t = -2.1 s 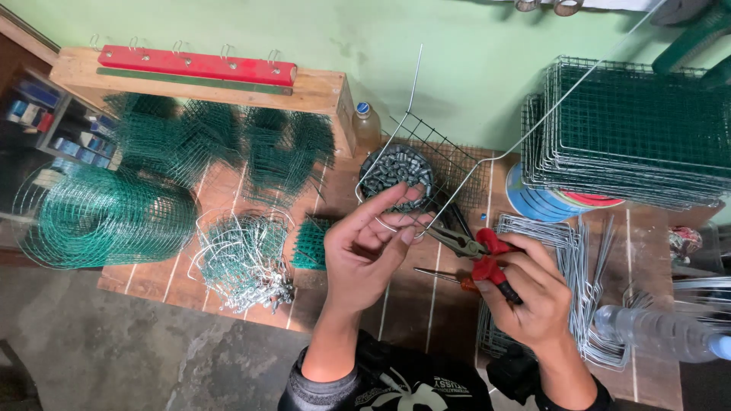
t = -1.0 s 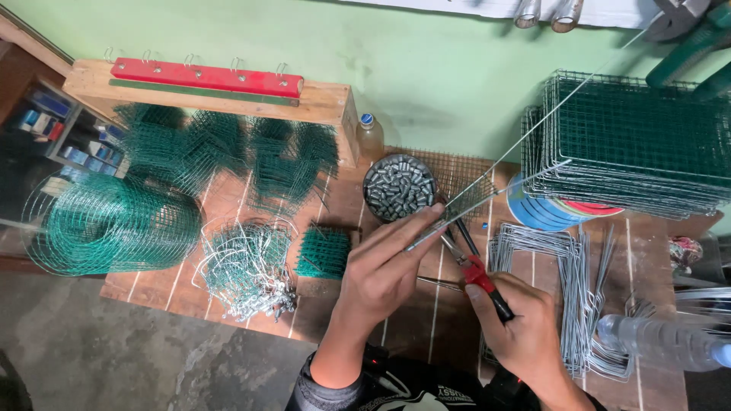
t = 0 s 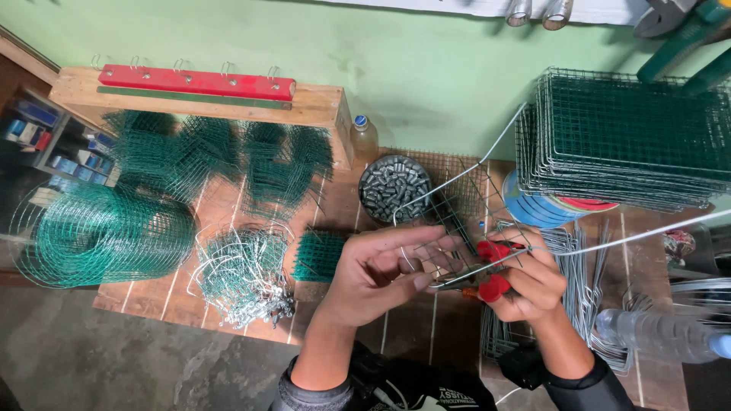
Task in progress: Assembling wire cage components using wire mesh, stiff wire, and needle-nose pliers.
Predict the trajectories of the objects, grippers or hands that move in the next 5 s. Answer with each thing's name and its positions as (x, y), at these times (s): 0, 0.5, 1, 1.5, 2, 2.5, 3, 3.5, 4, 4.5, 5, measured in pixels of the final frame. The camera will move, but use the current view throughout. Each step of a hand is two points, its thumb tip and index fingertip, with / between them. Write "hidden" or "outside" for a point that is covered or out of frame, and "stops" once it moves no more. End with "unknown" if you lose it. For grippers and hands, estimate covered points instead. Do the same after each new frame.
red-handled needle-nose pliers: (489, 272) (492, 278) (478, 278) (463, 284) (472, 279) (481, 277) (461, 275) (437, 275) (417, 301) (386, 293) (386, 293)
small mesh panel with bent wire frame: (457, 226) (465, 229) (448, 227) (430, 239) (437, 242) (449, 235) (429, 219) (394, 184) (361, 173) (381, 185) (379, 201)
left hand: (422, 279)/(437, 229) (432, 280)/(448, 231) (424, 276)/(434, 231) (399, 284)/(414, 240) (403, 279)/(425, 240) (416, 269)/(436, 231) (407, 255)/(420, 217) (381, 229)/(378, 193) (363, 222)/(355, 186) (380, 232)/(360, 186) (388, 231)/(381, 194)
right hand: (484, 274)/(494, 269) (488, 275)/(499, 271) (473, 282)/(484, 274) (460, 285)/(474, 277) (472, 275)/(483, 268) (477, 276)/(495, 276) (452, 282)/(464, 279) (439, 284)/(441, 275) (426, 322)/(430, 309) (434, 222)/(430, 205) (410, 226)/(413, 217)

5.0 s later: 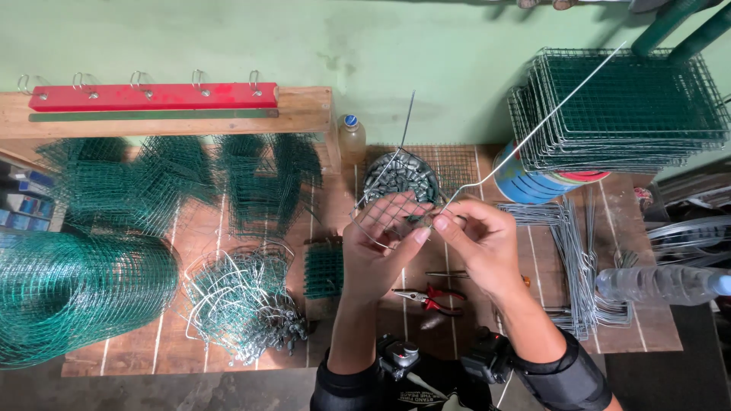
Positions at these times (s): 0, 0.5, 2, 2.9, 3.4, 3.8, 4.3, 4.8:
red-handled needle-nose pliers: (429, 298) (429, 298) (453, 312) (476, 250) (480, 260) (483, 266) (482, 264) (496, 252)
small mesh panel with bent wire frame: (404, 203) (420, 221) (379, 195) (389, 217) (390, 226) (390, 230) (388, 230) (410, 238)
left hand: (422, 233)/(408, 196) (429, 244)/(424, 225) (404, 212)/(391, 187) (418, 235)/(400, 207) (421, 240)/(408, 206) (419, 241)/(413, 222) (419, 243)/(414, 223) (436, 267)/(432, 243)
right hand: (439, 224)/(441, 215) (449, 242)/(442, 234) (463, 328)/(461, 309) (475, 271)/(486, 266) (479, 285)/(488, 271) (482, 289)/(493, 282) (482, 285)/(495, 280) (492, 262)/(505, 250)

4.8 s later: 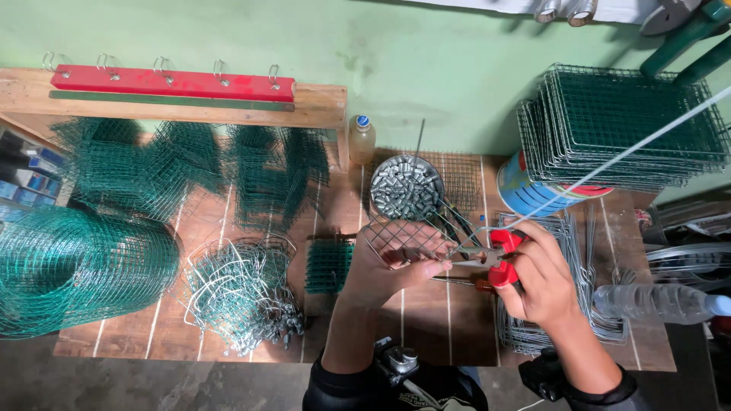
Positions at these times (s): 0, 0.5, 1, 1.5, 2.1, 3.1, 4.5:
red-handled needle-nose pliers: (497, 257) (499, 262) (492, 271) (490, 271) (486, 262) (477, 266) (485, 254)
small mesh panel with bent wire frame: (413, 237) (436, 249) (430, 254) (423, 251) (413, 239) (411, 234) (440, 236)
left hand: (437, 268)/(434, 244) (450, 293)/(456, 263) (443, 293)/(449, 261) (441, 277)/(448, 259) (432, 257)/(434, 242) (434, 251)/(431, 236) (439, 271)/(445, 217)
right hand: (492, 268)/(505, 257) (496, 257)/(515, 256) (487, 264)/(500, 262) (485, 277)/(493, 270) (479, 270)/(494, 263) (470, 282)/(482, 277) (483, 264)/(487, 253)

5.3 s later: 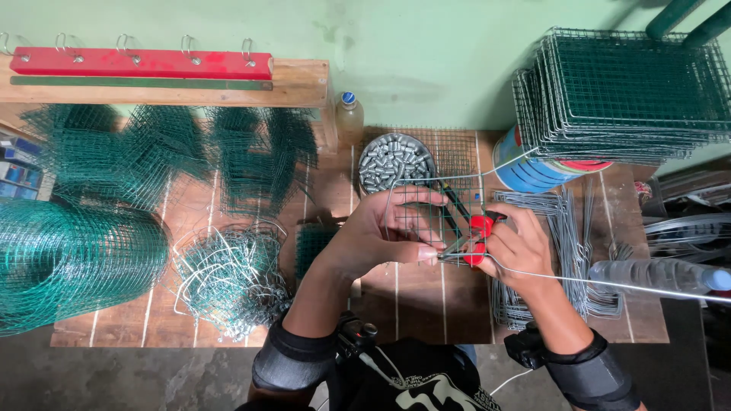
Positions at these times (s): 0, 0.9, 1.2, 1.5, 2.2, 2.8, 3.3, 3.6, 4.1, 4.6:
red-handled needle-nose pliers: (473, 241) (468, 243) (472, 239) (468, 243) (459, 249) (479, 197) (494, 181) (506, 184) (512, 175) (521, 173)
small mesh panel with bent wire frame: (432, 219) (430, 217) (431, 217) (429, 216) (423, 214) (419, 204) (427, 210) (430, 202) (439, 203) (438, 207)
left hand: (423, 258)/(443, 201) (422, 255)/(439, 199) (422, 254)/(437, 198) (422, 256)/(433, 200) (423, 247)/(429, 205) (425, 221)/(417, 208) (413, 207)/(410, 202) (420, 197)/(410, 195) (435, 203)/(415, 197) (426, 214)/(423, 194)
right hand: (467, 251)/(487, 241) (461, 247)/(480, 243) (461, 247)/(476, 234) (465, 247)/(478, 242) (455, 256)/(464, 250) (453, 232)/(457, 222) (454, 221)/(487, 224) (449, 218)/(487, 226) (456, 212)/(493, 219) (469, 208)/(500, 217)

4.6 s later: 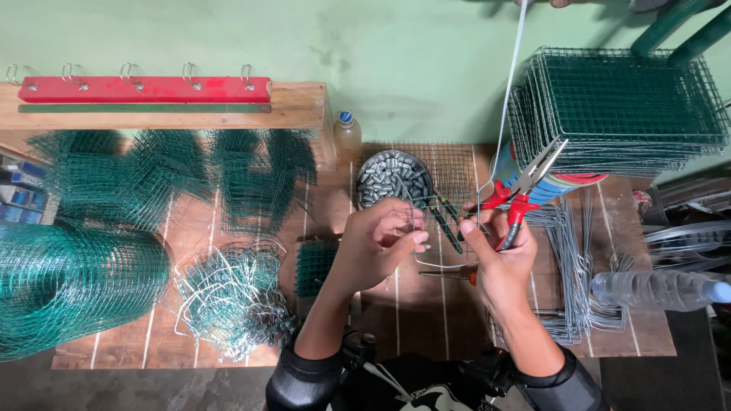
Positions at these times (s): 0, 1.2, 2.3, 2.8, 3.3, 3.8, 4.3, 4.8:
red-handled needle-nose pliers: (515, 194) (551, 189) (510, 208) (483, 205) (449, 233) (447, 238) (442, 238) (452, 247)
small mesh panel with bent wire frame: (434, 228) (452, 231) (443, 203) (409, 182) (400, 174) (393, 178) (396, 187) (391, 194)
left hand: (422, 236)/(418, 217) (433, 266)/(433, 240) (440, 243)/(421, 220) (413, 208)/(394, 199) (406, 205)/(394, 174) (401, 208)/(388, 179) (402, 209)/(398, 195) (400, 225)/(388, 197)
right hand: (465, 228)/(496, 238) (499, 222)/(530, 238) (449, 247)/(476, 244) (464, 233)/(475, 243) (442, 253)/(444, 254) (438, 258)/(448, 256) (438, 257)/(445, 264) (444, 268)/(453, 261)

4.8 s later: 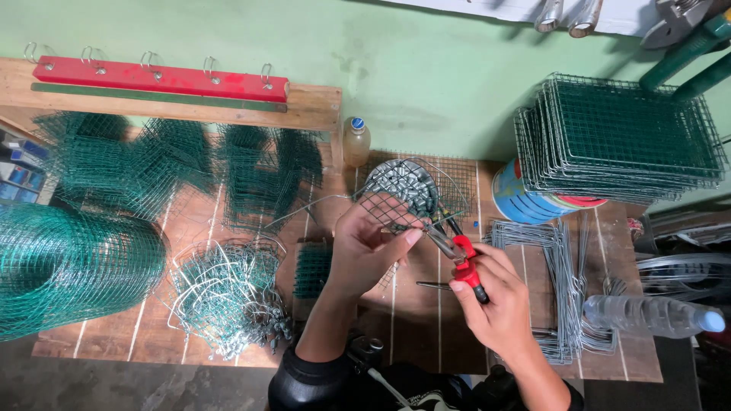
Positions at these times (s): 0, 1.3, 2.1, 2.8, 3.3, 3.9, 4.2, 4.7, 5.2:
red-handled needle-nose pliers: (460, 259) (487, 295) (487, 290) (485, 274) (486, 265) (512, 258) (525, 263) (575, 265) (566, 274)
small mesh panel with bent wire frame: (405, 203) (458, 262) (460, 256) (448, 233) (443, 218) (479, 204) (496, 203) (541, 220) (526, 210)
left hand: (412, 234)/(402, 206) (435, 305)/(446, 257) (440, 301)/(446, 255) (440, 274)/(435, 233) (445, 253)/(432, 216) (484, 237)/(476, 222) (501, 232)/(482, 226) (557, 240)/(536, 250) (528, 236)/(515, 221)
right hand: (451, 280)/(461, 273) (458, 310)/(489, 292) (456, 303)/(487, 290) (454, 282)/(485, 271) (458, 272)/(483, 263) (494, 271)/(509, 263) (515, 280)/(520, 264) (570, 290)/(575, 281) (560, 294)/(570, 292)

